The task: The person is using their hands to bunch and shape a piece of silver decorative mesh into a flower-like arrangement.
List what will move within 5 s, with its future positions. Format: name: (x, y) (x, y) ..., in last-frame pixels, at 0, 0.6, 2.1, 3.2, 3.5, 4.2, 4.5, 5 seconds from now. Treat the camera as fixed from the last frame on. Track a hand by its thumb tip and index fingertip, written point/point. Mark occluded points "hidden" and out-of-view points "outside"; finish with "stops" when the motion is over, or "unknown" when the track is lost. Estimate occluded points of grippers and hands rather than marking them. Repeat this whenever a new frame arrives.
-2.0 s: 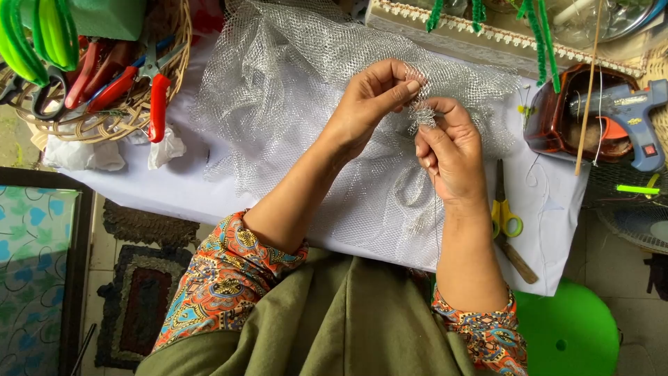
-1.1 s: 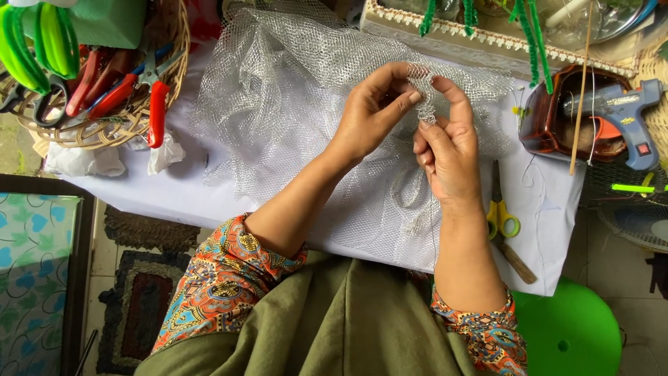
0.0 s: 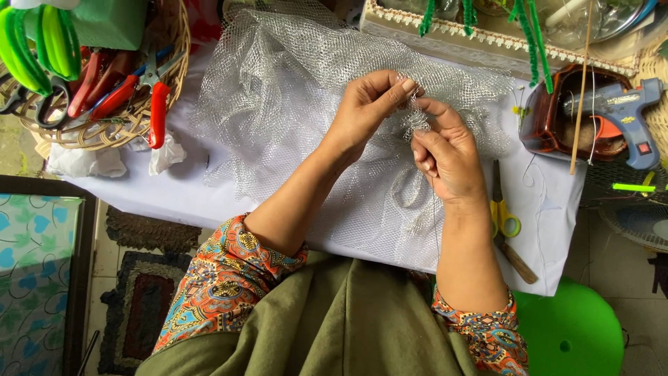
gathered silver mesh strip on thin wire: (415, 119) (416, 121) (415, 122) (421, 116) (427, 113) (438, 105) (438, 108) (417, 119)
left hand: (411, 85)/(408, 101) (410, 87)/(405, 96) (412, 84)/(408, 94) (411, 87)/(411, 91) (417, 95)/(412, 102) (415, 93)/(414, 61) (394, 108)/(409, 93) (405, 106)/(404, 108)
right hand: (418, 132)/(416, 103) (418, 132)/(415, 109) (417, 134)/(417, 109) (422, 130)/(422, 108) (426, 125)/(425, 99) (438, 117)/(438, 89) (438, 119)/(441, 96) (420, 130)/(423, 106)

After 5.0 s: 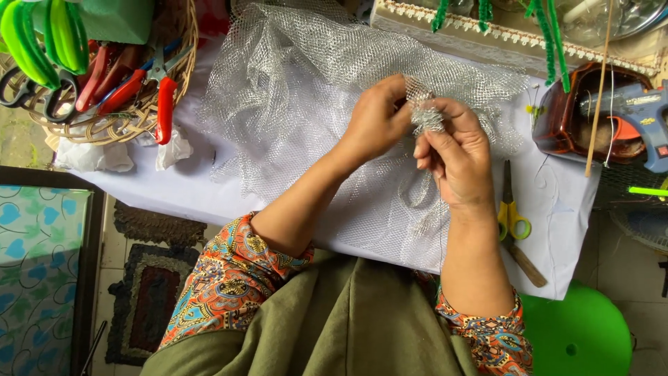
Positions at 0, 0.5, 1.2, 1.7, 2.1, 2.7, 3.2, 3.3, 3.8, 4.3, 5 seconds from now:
left hand: (415, 104)/(413, 106) (419, 83)/(430, 68) (422, 85)/(427, 79) (430, 94)/(434, 92) (429, 91)/(429, 90) (420, 84)/(419, 82) (421, 88)/(421, 84) (422, 89)/(421, 84) (419, 90)/(418, 78) (420, 92)/(421, 81) (426, 86)/(416, 93)

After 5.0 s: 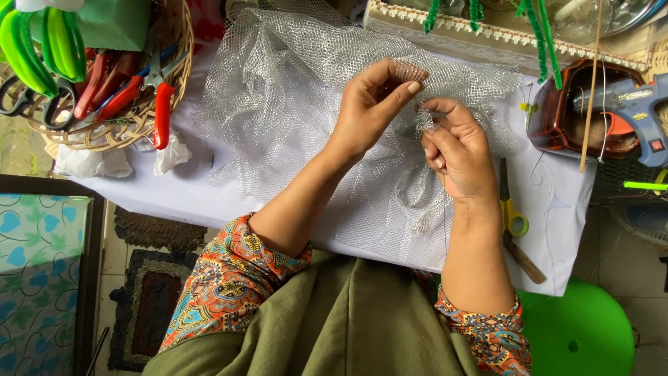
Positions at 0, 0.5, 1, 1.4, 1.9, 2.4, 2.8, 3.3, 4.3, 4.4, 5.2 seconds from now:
left hand: (419, 86)/(410, 93) (425, 96)/(427, 88) (412, 82)/(409, 80) (418, 88)/(416, 82) (425, 92)/(419, 95) (428, 99)/(425, 97) (416, 83)/(408, 86) (415, 84)/(409, 82) (416, 88)/(417, 80) (419, 89)/(420, 82) (433, 95)/(433, 90)
right hand: (429, 130)/(424, 108) (430, 127)/(430, 98) (427, 132)/(421, 102) (429, 129)/(424, 105) (432, 127)/(429, 102) (432, 128)/(431, 91) (430, 131)/(424, 100) (427, 133)/(422, 102) (431, 129)/(426, 105) (432, 128)/(429, 105) (434, 122)/(439, 94)

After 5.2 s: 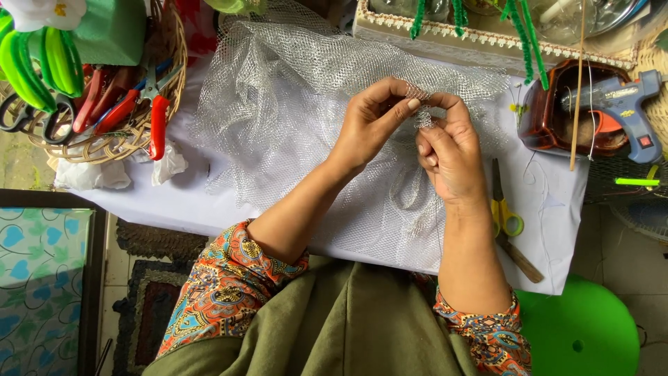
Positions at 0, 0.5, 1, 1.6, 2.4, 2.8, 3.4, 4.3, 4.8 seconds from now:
left hand: (420, 99)/(420, 95) (413, 96)/(408, 74) (406, 87)/(406, 93) (406, 88)/(404, 102) (415, 101)/(409, 109) (409, 86)/(407, 98) (405, 86)/(405, 100) (412, 94)/(413, 97) (414, 102)/(416, 103)
right hand: (423, 126)/(427, 98) (422, 125)/(427, 86) (418, 132)/(418, 95) (418, 133)/(415, 105) (420, 127)/(423, 87) (418, 133)/(417, 99) (417, 136)/(414, 100) (421, 130)/(420, 102) (421, 129)/(423, 92)

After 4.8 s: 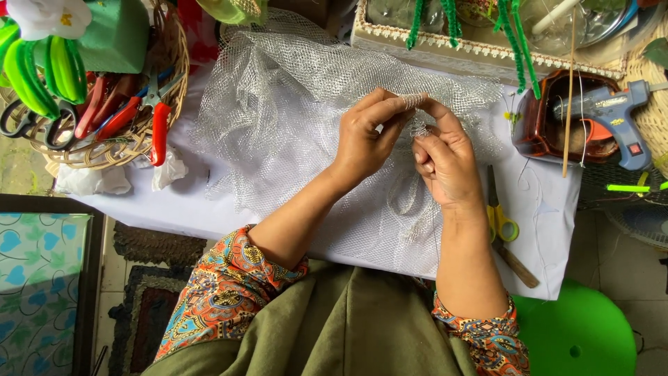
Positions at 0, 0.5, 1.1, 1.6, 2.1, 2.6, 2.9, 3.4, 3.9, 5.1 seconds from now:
left hand: (410, 110)/(412, 110) (409, 109)/(414, 108) (406, 96)/(407, 98) (406, 99)/(403, 105) (407, 101)/(401, 107) (412, 101)/(408, 95) (403, 96)/(404, 102) (402, 99)/(404, 103) (413, 102)/(410, 99) (418, 108)/(414, 109)

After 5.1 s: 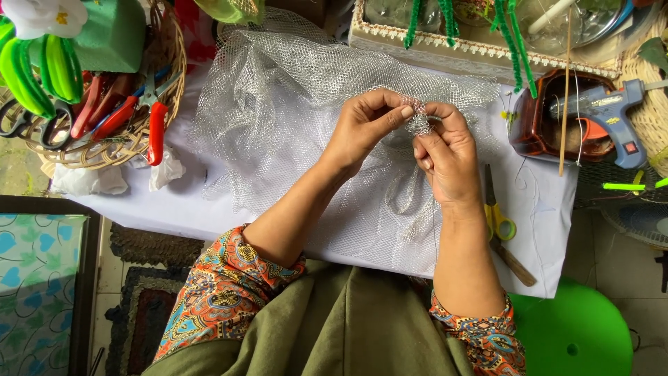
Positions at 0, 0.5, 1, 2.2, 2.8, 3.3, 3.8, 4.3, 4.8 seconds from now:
left hand: (416, 107)/(412, 109) (415, 105)/(412, 102) (414, 107)/(411, 95) (405, 94)/(406, 104) (420, 113)/(405, 127) (405, 98)/(407, 105) (407, 101)/(409, 103) (409, 112)/(400, 117) (407, 98)/(405, 102)

